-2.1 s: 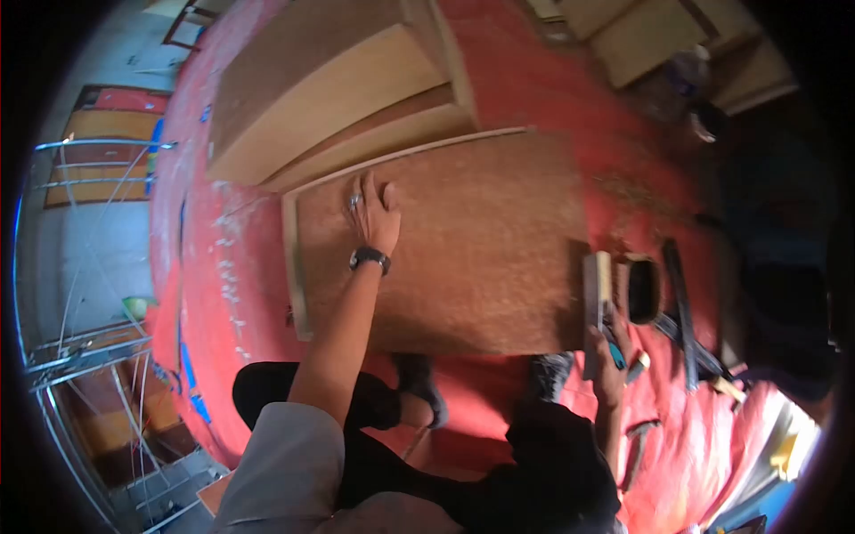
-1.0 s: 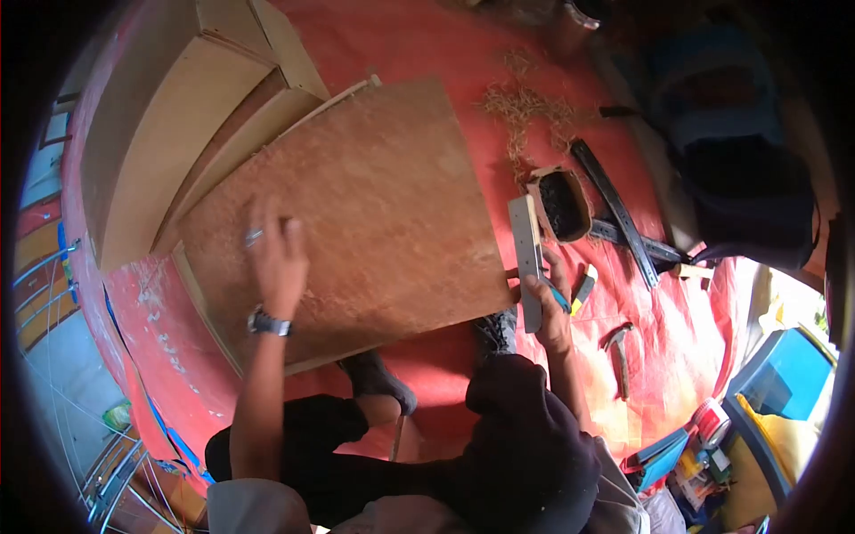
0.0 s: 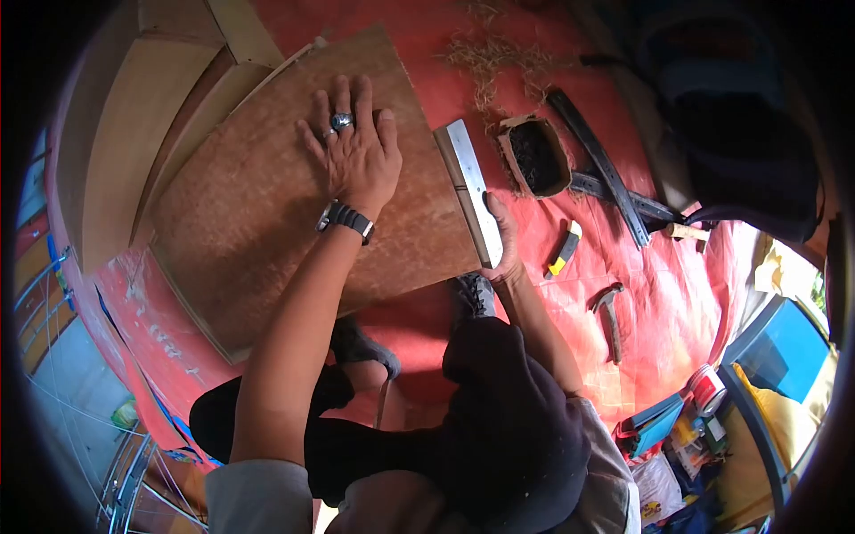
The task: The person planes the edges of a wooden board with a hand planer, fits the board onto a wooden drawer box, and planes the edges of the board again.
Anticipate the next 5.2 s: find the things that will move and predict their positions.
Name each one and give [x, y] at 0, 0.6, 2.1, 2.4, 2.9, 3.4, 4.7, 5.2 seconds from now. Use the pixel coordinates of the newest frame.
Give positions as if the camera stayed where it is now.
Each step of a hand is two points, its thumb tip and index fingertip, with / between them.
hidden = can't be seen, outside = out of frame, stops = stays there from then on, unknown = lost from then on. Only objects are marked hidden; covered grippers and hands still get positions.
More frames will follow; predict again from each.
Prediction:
hand planer with teal grip: [470, 194] [499, 184] [449, 154] [418, 83] [435, 119] [446, 154] [440, 124] [443, 140]
right hand: [487, 196]/[462, 195] [525, 190]/[490, 182] [464, 178]/[454, 165] [432, 93]/[416, 97] [451, 130]/[431, 133] [459, 169]/[443, 160] [455, 144]/[439, 145] [454, 170]/[445, 150]

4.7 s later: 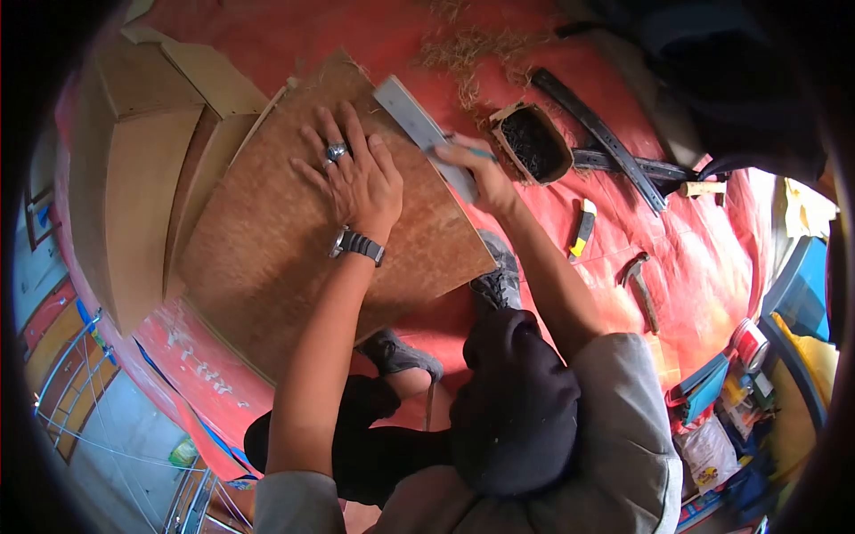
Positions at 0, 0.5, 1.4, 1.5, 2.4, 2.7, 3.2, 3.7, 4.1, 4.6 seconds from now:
hand planer with teal grip: [426, 136] [433, 151] [491, 234] [499, 247] [406, 108] [490, 229] [462, 183] [384, 82] [465, 192] [471, 201]
right hand: [444, 154]/[431, 156] [450, 179]/[439, 160] [506, 256]/[485, 236] [513, 270]/[492, 246] [420, 125]/[407, 122] [502, 253]/[484, 237] [477, 196]/[459, 195] [397, 89]/[389, 100] [477, 210]/[462, 198] [482, 227]/[466, 206]

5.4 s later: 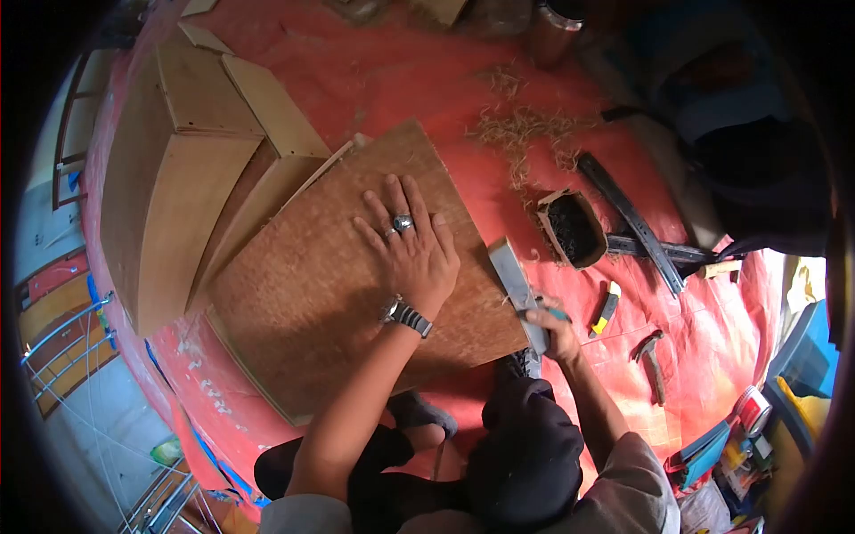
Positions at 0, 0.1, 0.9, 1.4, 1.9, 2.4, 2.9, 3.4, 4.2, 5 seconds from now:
hand planer with teal grip: [520, 294] [489, 228] [524, 307] [543, 260] [536, 282] [539, 261] [530, 269] [508, 267] [484, 224] [434, 124]
right hand: [527, 309]/[512, 296] [500, 250]/[485, 237] [512, 308]/[504, 297] [560, 270]/[532, 273] [523, 296]/[537, 260] [537, 289]/[551, 255] [538, 285]/[528, 265] [523, 288]/[510, 261] [502, 247]/[485, 229] [446, 132]/[421, 134]

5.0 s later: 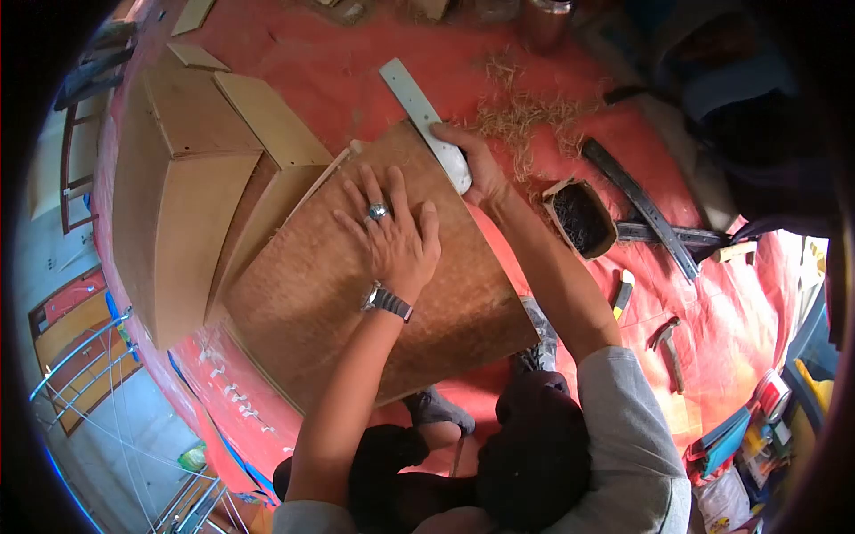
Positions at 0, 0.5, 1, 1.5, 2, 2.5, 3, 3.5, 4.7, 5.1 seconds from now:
hand planer with teal grip: [426, 124] [491, 230] [529, 289] [479, 203] [429, 131] [471, 191] [528, 285] [465, 182] [437, 141] [500, 238]
right hand: [439, 131]/[415, 134] [502, 246]/[490, 231] [538, 305]/[519, 292] [493, 220]/[479, 217] [440, 136]/[425, 137] [486, 214]/[470, 201] [536, 302]/[520, 290] [481, 197]/[461, 187] [448, 153]/[434, 154] [508, 259]/[495, 234]

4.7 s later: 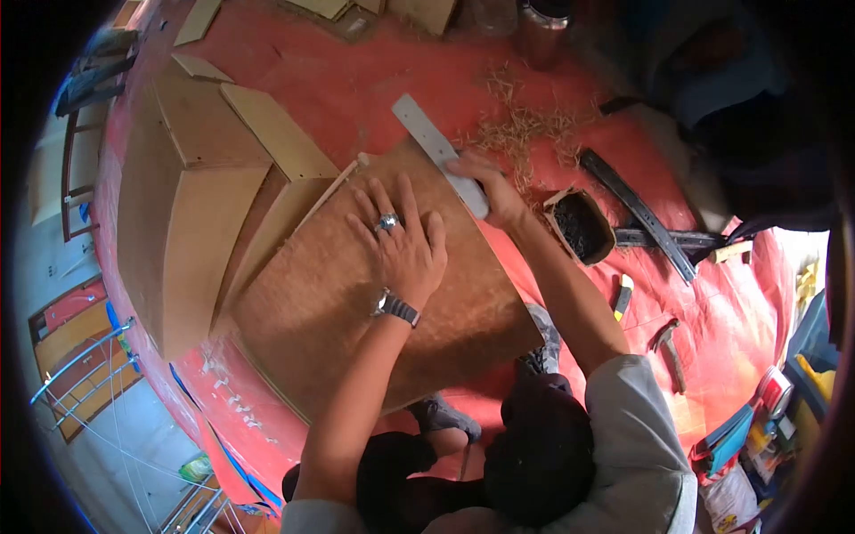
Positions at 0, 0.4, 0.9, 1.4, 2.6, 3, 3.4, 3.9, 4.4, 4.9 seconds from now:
hand planer with teal grip: [442, 155] [504, 248] [528, 288] [473, 200] [488, 225] [538, 310] [555, 342] [531, 301] [497, 237] [466, 191]
right hand: [453, 167]/[440, 168] [512, 267]/[499, 244] [540, 311]/[526, 300] [487, 220]/[474, 212] [506, 250]/[492, 241] [547, 323]/[535, 299] [562, 359]/[549, 331] [540, 318]/[528, 296] [509, 281]/[501, 253] [482, 217]/[470, 217]

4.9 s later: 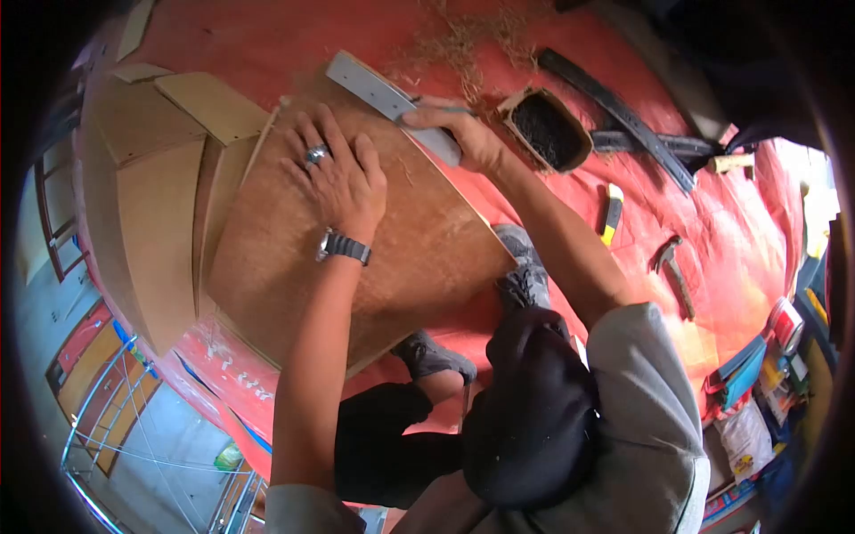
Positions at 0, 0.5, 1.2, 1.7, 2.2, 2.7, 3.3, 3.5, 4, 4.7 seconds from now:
hand planer with teal grip: [394, 104] [439, 151] [372, 84] [485, 202] [478, 192] [376, 86] [334, 52] [311, 31] [521, 203] [417, 137]
right hand: [417, 128]/[406, 132] [461, 181]/[445, 162] [394, 105]/[380, 102] [501, 214]/[483, 198] [493, 205]/[473, 198] [388, 111]/[372, 107] [339, 44]/[325, 60] [321, 28]/[314, 38] [529, 238]/[524, 202] [441, 171]/[437, 128]

